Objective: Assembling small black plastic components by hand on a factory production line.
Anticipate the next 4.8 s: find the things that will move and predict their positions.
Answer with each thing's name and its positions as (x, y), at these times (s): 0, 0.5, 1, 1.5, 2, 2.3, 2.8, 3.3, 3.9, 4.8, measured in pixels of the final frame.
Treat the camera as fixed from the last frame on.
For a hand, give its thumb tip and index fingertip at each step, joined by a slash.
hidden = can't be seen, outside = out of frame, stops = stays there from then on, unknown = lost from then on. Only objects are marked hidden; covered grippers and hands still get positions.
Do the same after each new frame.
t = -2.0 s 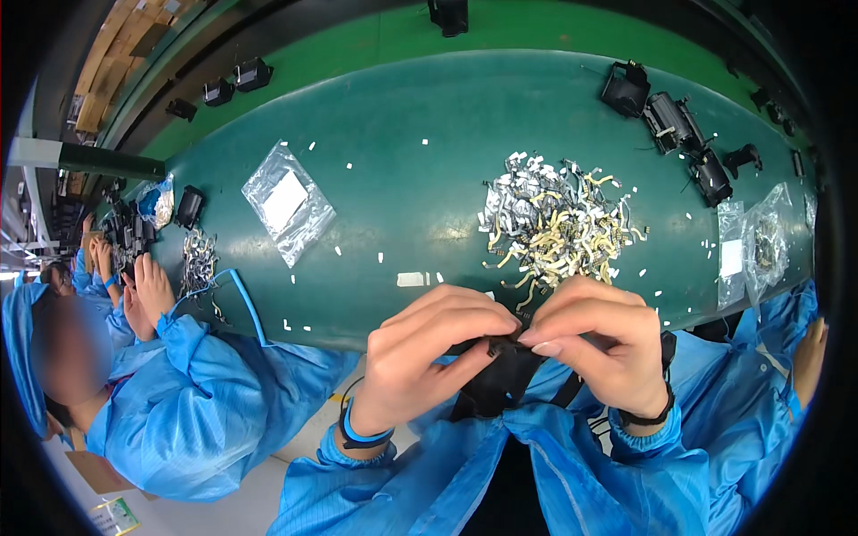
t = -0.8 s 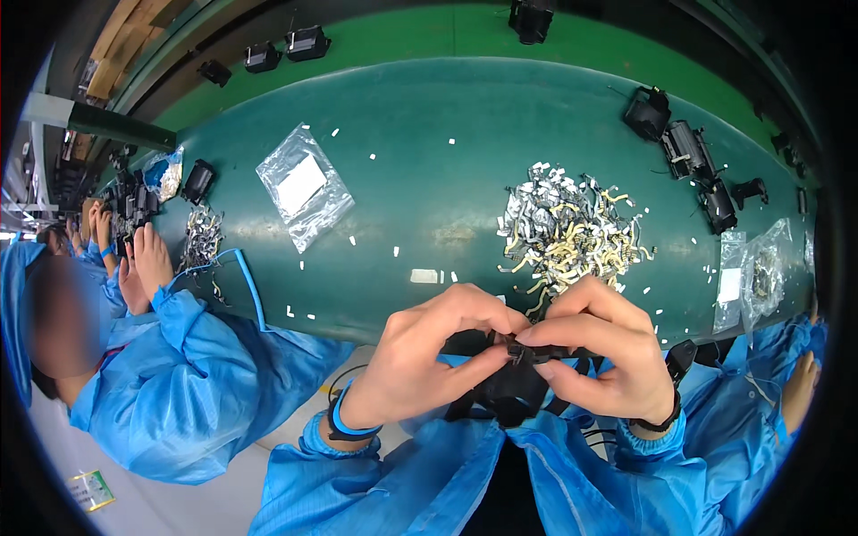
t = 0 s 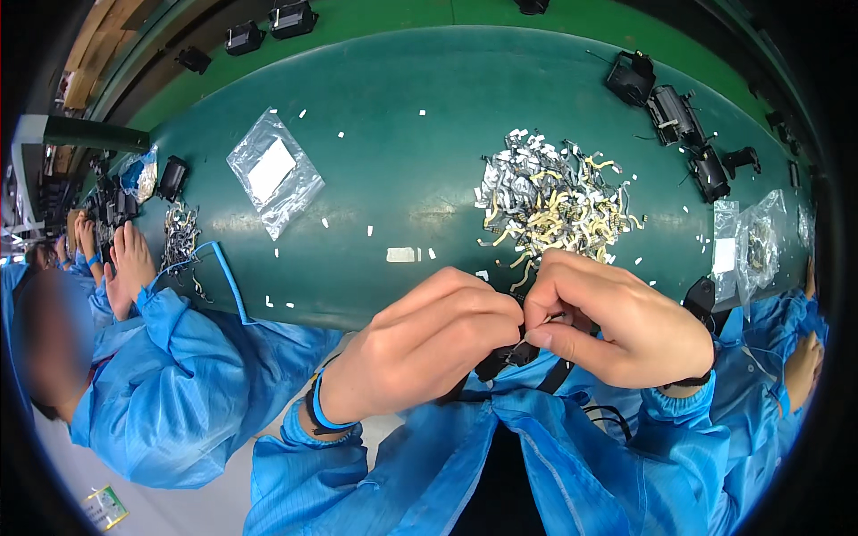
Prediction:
black plastic housing: (501, 356) (512, 362) (498, 365) (501, 360) (503, 360) (496, 348) (499, 343) (497, 347) (497, 356) (475, 350)
thin flex cable strip: (520, 343) (528, 329) (516, 348) (526, 354) (525, 349) (525, 345) (530, 346) (528, 338) (507, 363) (483, 346)
left hand: (497, 334)/(508, 333) (495, 337)/(494, 336) (494, 337)/(495, 327) (519, 367)/(515, 320) (508, 360)/(512, 318) (514, 358)/(513, 317) (515, 351)/(509, 334) (521, 349)/(522, 310) (493, 330)/(491, 313) (479, 321)/(487, 324)
right hand: (542, 343)/(546, 327) (545, 326)/(530, 309) (525, 352)/(529, 329) (536, 357)/(540, 330) (530, 352)/(538, 333) (534, 347)/(536, 326) (537, 346)/(540, 319) (535, 340)/(546, 316) (546, 372)/(526, 355) (514, 389)/(500, 360)

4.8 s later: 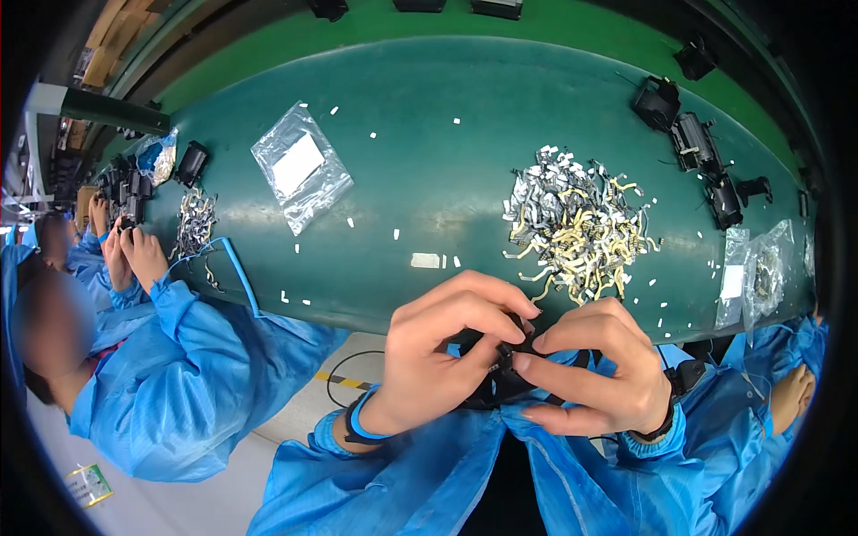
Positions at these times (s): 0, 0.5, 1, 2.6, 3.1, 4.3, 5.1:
black plastic housing: (499, 359) (505, 361) (511, 357) (521, 279) (511, 273) (514, 246) (542, 279)
thin flex cable strip: (507, 355) (528, 345) (528, 333) (540, 320) (532, 320) (534, 297) (542, 302)
left hand: (503, 331)/(513, 335) (509, 337)/(518, 324) (510, 340)/(515, 320) (496, 355)/(510, 329) (500, 342)/(513, 323) (508, 299)/(512, 285) (522, 306)/(525, 292)
right hand: (532, 399)/(524, 370) (539, 358)/(544, 333) (545, 354)/(550, 333) (569, 345)/(603, 313) (544, 326)/(551, 312) (550, 294)/(553, 264) (562, 325)/(569, 288)

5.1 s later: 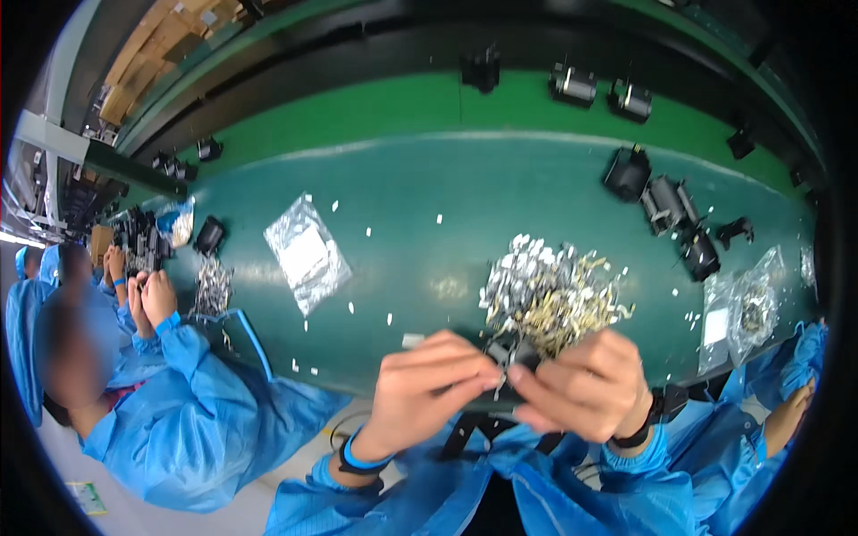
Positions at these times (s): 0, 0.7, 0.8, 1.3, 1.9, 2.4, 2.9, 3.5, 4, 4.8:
black plastic housing: (511, 356) (394, 80) (402, 83) (585, 109) stops
thin flex cable strip: (501, 379) (384, 68) (386, 73) (398, 64) hidden hidden hidden hidden hidden hidden
thin flex cable strip: hidden hidden hidden hidden (512, 376) (518, 360) (490, 328) (504, 342) (511, 347) (522, 354)
left hand: (489, 381)/(491, 371) (387, 78)/(390, 76) (393, 82)/(396, 80) (389, 83)/(394, 83) (409, 382)/(412, 373) (499, 380)/(504, 361) (488, 352)/(494, 347) (490, 346)/(496, 331) (522, 354)/(521, 344) (510, 374)/(508, 354)
right hand: (524, 396)/(524, 368) (550, 384)/(546, 372) (561, 380)/(559, 369) (589, 299)/(593, 283) (525, 386)/(530, 376) (519, 383)/(524, 368) (507, 354)/(506, 341) (512, 363)/(523, 354) (558, 357)/(567, 355) (528, 359)/(524, 353)

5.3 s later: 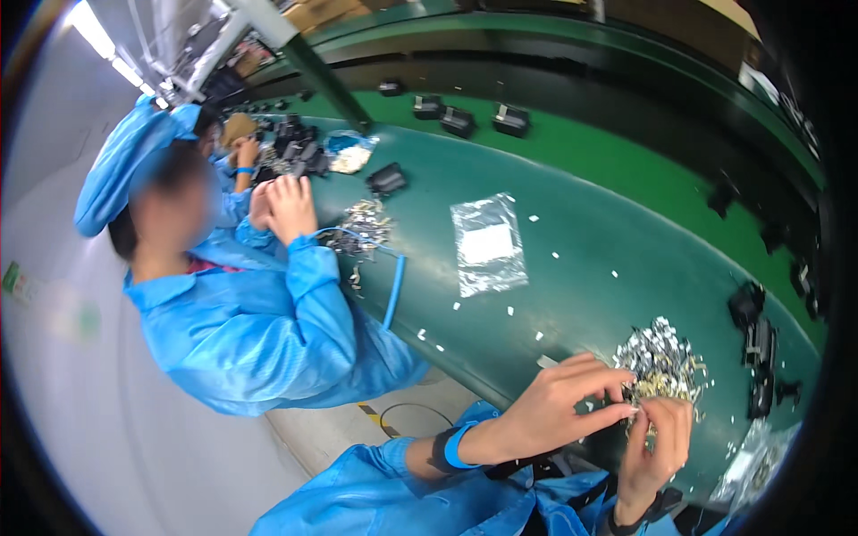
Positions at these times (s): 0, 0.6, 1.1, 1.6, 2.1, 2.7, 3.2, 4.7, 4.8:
black plastic housing: (386, 180) (461, 208) (588, 267) (598, 356) (578, 364) (594, 375) (592, 372) (593, 391) (593, 391)
thin flex cable strip: (635, 406) (625, 399) (618, 414) (609, 433) (640, 426) (629, 418) (626, 408) (616, 411) (616, 412)
left hand: (614, 396)/(623, 365) (398, 161)/(402, 156) (551, 233)/(560, 212) (596, 354)/(596, 334) (580, 356)/(570, 345) (595, 369)/(586, 358) (591, 365)/(581, 359) (600, 385)/(587, 354) (599, 385)/(586, 355)
right hand: (645, 413)/(649, 407) (637, 405)/(640, 404) (618, 428)/(630, 414) (625, 429)/(632, 425) (634, 433)/(651, 424) (628, 423)/(642, 416) (621, 413)/(636, 407) (623, 411)/(620, 422) (622, 412)/(619, 423)

